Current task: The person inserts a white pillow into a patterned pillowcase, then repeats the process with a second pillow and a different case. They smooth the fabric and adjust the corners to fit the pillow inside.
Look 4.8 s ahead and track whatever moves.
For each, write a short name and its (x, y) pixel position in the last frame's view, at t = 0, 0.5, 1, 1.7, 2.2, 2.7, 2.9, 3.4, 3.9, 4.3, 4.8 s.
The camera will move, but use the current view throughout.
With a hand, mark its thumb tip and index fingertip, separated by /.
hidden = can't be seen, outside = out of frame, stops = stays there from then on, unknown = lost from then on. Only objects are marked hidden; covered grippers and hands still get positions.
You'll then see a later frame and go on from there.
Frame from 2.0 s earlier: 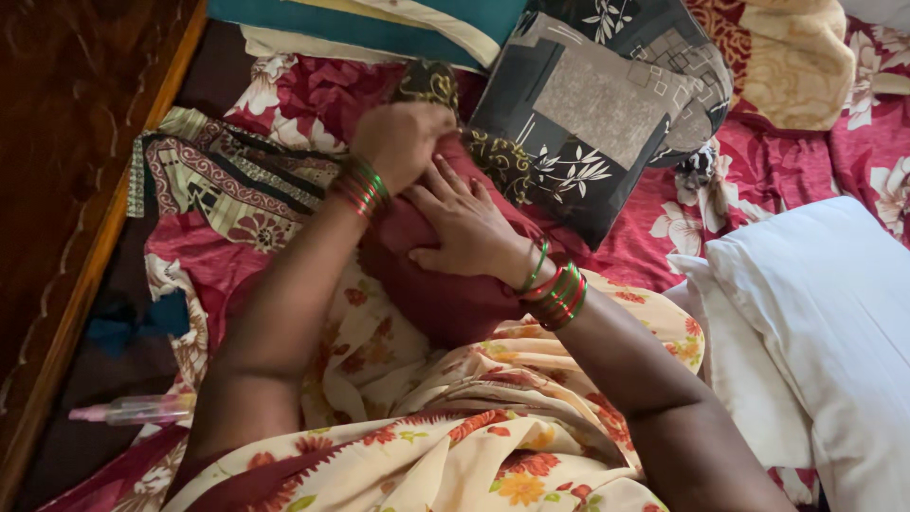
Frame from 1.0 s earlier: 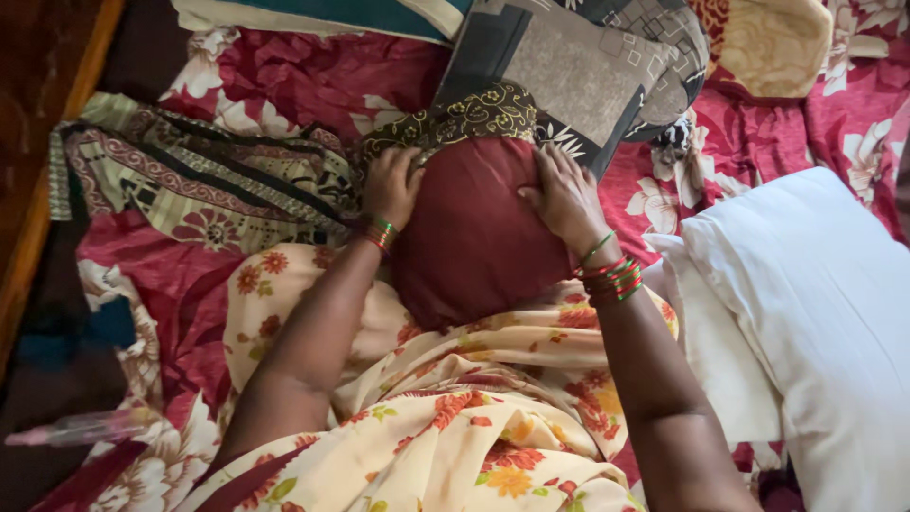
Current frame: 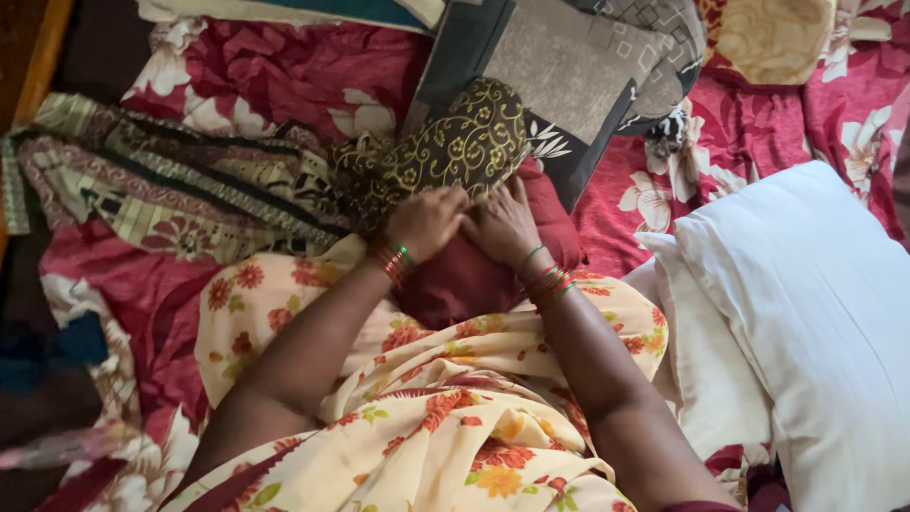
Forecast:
maroon pillow: (481, 235) (474, 219) (493, 209) (497, 206) (489, 192) (489, 180) (484, 156) (478, 131) (465, 128) (455, 146) (442, 170)
dark pillowcase with gold vine pattern: (438, 151) (425, 143) (434, 148) (442, 140) (453, 121) (452, 101) (421, 69) (393, 169) (361, 133) (410, 45) (426, 75)
left hand: (460, 216)/(459, 201) (373, 209)/(372, 194) (403, 224)/(410, 207) (393, 218)/(384, 185) (404, 186)/(371, 138) (399, 158)/(372, 147) (403, 163)/(384, 152) (384, 179)/(392, 161) (433, 191)/(440, 156) (405, 172)/(402, 142) (422, 174)/(416, 136)
right hand: (463, 219)/(472, 190) (440, 233)/(443, 182) (407, 225)/(400, 190) (433, 200)/(439, 166) (482, 292)/(444, 232) (481, 236)/(472, 237) (524, 170)/(521, 162) (527, 71)/(527, 63) (476, 70)/(479, 58) (437, 116)/(434, 107) (393, 222)/(385, 209)

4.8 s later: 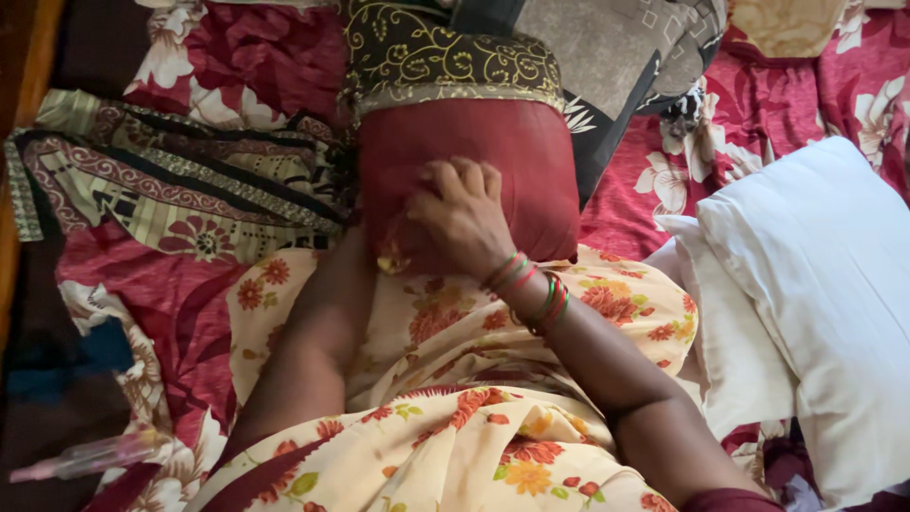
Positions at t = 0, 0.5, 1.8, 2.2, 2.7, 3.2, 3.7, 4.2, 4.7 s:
maroon pillow: (469, 159) (470, 108) (465, 46) (464, 64) (456, 86) (470, 94) (499, 170) (532, 170) (527, 162)
dark pillowcase with gold vine pattern: (441, 60) (375, 18) (406, 161) (414, 168) (426, 189) (437, 194) (399, 158) (433, 163) (429, 145)
left hand: (438, 163)/(431, 124) (445, 168)/(433, 120) (423, 150)/(426, 130) (421, 162)/(413, 145) (418, 176)/(420, 149) (455, 199)/(442, 176) (482, 178)/(462, 165) (538, 175)/(543, 154) (471, 231)/(437, 218)
right hand: (419, 214)/(411, 201) (449, 188)/(426, 136) (442, 76)/outside (450, 118)/(449, 32) (441, 145)/(421, 69) (446, 135)/(442, 45) (542, 165)/(563, 121) (558, 179)/(587, 145) (489, 248)/(486, 179)

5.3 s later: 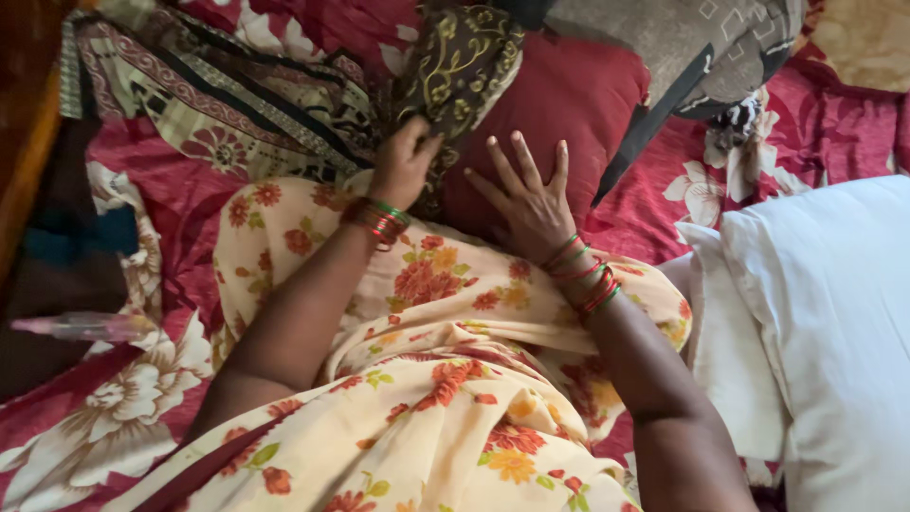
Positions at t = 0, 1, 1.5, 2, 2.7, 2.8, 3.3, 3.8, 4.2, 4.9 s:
maroon pillow: (537, 125) (482, 71) (480, 71) (484, 74) (518, 90) (526, 91) (525, 105) (506, 138) stops
dark pillowcase with gold vine pattern: (455, 82) (384, 38) (402, 23) (401, 17) (411, 41) (419, 41) (430, 49) (435, 52) (434, 37) (467, 17)
left hand: (439, 135)/(431, 137) (400, 151)/(388, 147) (400, 99)/(374, 77) (377, 83)/(370, 75) (436, 141)/(428, 120) (446, 149)/(443, 124) (477, 157)/(485, 149) (496, 77)/(477, 37) (490, 66)/(495, 37) (502, 68)/(489, 62)
right hand: (490, 226)/(468, 168) (410, 89)/(405, 56) (423, 90)/(413, 52) (403, 167)/(402, 145) (423, 141)/(416, 109) (426, 154)/(415, 118) (526, 84)/(536, 58) (539, 83)/(557, 88) (517, 160)/(555, 88) (477, 178)/(485, 97)

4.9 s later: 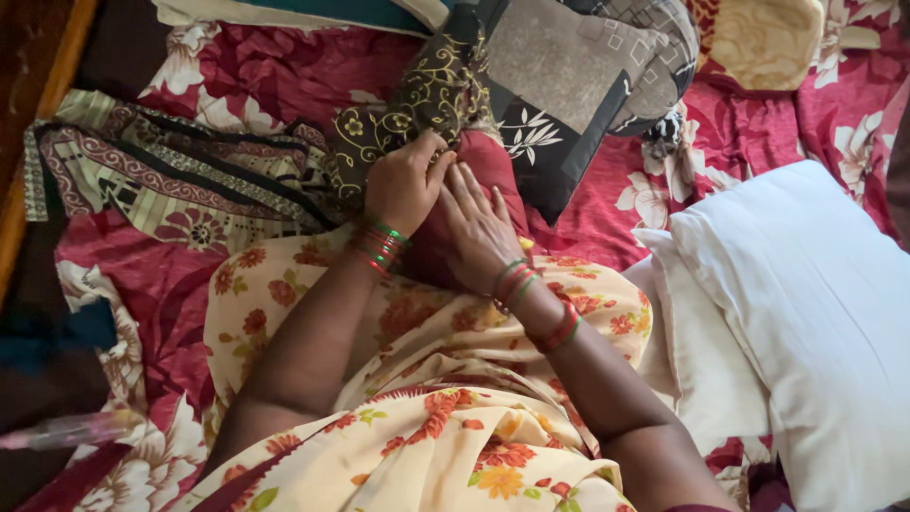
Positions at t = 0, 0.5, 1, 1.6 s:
maroon pillow: (466, 206) (446, 208) (416, 190) (450, 183)
dark pillowcase with gold vine pattern: (412, 114) (382, 123) (366, 99) (401, 101)
left hand: (452, 153)/(440, 149) (415, 181)/(408, 179) (357, 200)/(336, 187) (422, 187)/(376, 163)
right hand: (447, 250)/(442, 177) (392, 192)/(390, 163) (354, 189)/(362, 133) (461, 255)/(487, 206)

